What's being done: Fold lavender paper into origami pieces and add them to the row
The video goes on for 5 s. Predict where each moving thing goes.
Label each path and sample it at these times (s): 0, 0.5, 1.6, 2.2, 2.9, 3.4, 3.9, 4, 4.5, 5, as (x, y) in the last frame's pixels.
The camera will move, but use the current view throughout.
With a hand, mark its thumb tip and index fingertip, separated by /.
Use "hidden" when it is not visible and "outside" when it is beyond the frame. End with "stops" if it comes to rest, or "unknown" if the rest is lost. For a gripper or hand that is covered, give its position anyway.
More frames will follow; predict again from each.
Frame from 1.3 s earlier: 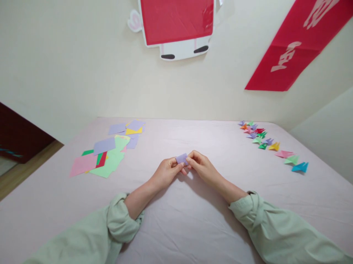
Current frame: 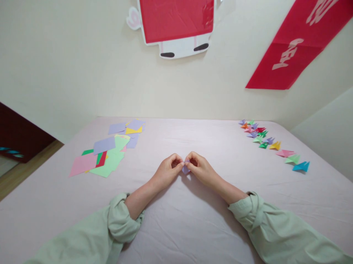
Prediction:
small folded lavender paper: (185, 168) (184, 169) (181, 161) (186, 166) (187, 171) (188, 170) (185, 172) (185, 172) stops
left hand: (185, 164)/(183, 166) (184, 165)/(183, 166) (178, 157)/(176, 159) (181, 172)/(185, 168) (187, 176)/(185, 173) (185, 171)/(185, 174) (183, 172)/(183, 174) stops
right hand: (185, 163)/(187, 164) (185, 165)/(187, 167) (189, 162)/(189, 157) (191, 165)/(189, 165) (197, 172)/(190, 170) (194, 170)/(191, 170) (189, 173)/(190, 174) stops

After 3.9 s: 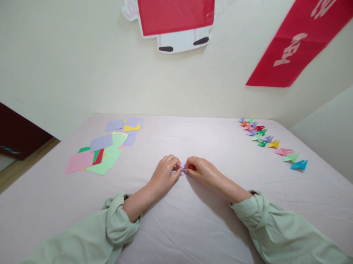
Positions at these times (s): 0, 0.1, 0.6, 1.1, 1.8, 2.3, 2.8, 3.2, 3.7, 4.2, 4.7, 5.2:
right hand: (187, 170)/(187, 171) (187, 170)/(187, 171) (187, 168)/(188, 170) (187, 167)/(188, 169) (188, 167)/(184, 168) (188, 165)/(182, 167) (186, 164)/(181, 164) (186, 166)/(182, 165) (186, 168)/(184, 168) stops

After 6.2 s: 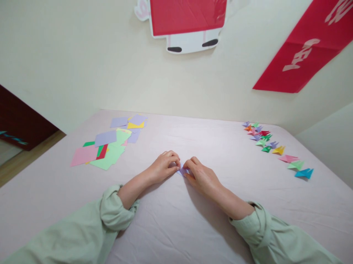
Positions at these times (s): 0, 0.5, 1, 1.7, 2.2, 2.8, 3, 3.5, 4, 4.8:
left hand: (178, 167)/(180, 170) (178, 167)/(178, 169) (176, 167)/(177, 169) (178, 165)/(179, 167) (178, 164)/(179, 166) (172, 178)/(182, 175) (171, 178)/(181, 173) (168, 181)/(183, 173) (167, 180)/(181, 171) (166, 178)/(181, 171)
right hand: (188, 173)/(185, 171) (189, 175)/(184, 174) (190, 180)/(183, 178) (190, 182)/(182, 179) (188, 183)/(181, 178) (189, 181)/(183, 178) stops

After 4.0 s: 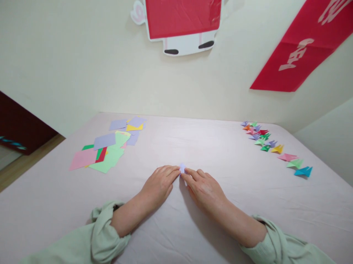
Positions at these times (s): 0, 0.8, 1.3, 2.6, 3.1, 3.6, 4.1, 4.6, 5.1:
left hand: (168, 182)/(182, 173) (167, 180)/(181, 173) (166, 175)/(178, 165) (169, 176)/(183, 172) (169, 177)/(183, 172) (177, 179)/(184, 172) (175, 185)/(184, 177) (176, 181)/(181, 176) (178, 171)/(178, 171)
right hand: (190, 182)/(183, 178) (188, 183)/(182, 179) (186, 178)/(180, 174) (190, 179)/(181, 174) (190, 186)/(182, 182) (191, 186)/(183, 184) (192, 185)/(182, 183) (189, 158)/(185, 153) (185, 155)/(181, 154)

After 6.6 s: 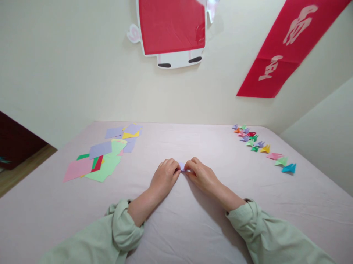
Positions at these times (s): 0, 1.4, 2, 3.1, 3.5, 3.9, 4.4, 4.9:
left hand: (179, 171)/(179, 173) (173, 181)/(182, 172) (172, 182)/(181, 172) (175, 181)/(182, 170) (171, 182)/(178, 171) (173, 171)/(178, 166) (179, 168)/(180, 166) (175, 169)/(181, 169)

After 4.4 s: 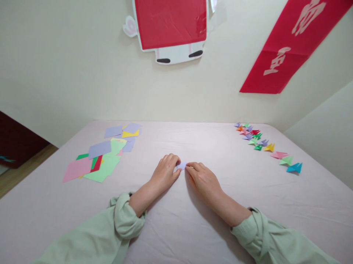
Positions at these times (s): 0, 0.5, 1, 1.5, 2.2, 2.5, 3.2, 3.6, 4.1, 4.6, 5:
small folded lavender paper: (181, 166) (180, 169) stops
left hand: (179, 169)/(180, 166) (174, 169)/(181, 169) (176, 172)/(178, 174) (175, 175)/(179, 172) (174, 173)/(179, 169) (175, 174)/(182, 174) (178, 172)/(178, 174) (178, 172)/(178, 173) (177, 172)/(177, 173) (171, 171)/(177, 172) (172, 185)/(184, 178)
right hand: (190, 173)/(185, 171) (189, 177)/(181, 172) (189, 179)/(180, 177) (189, 178)/(181, 177) (189, 179)/(181, 177) (189, 178)/(181, 177) (190, 179)/(184, 179) (191, 179)/(182, 179) (190, 181)/(183, 181) stops

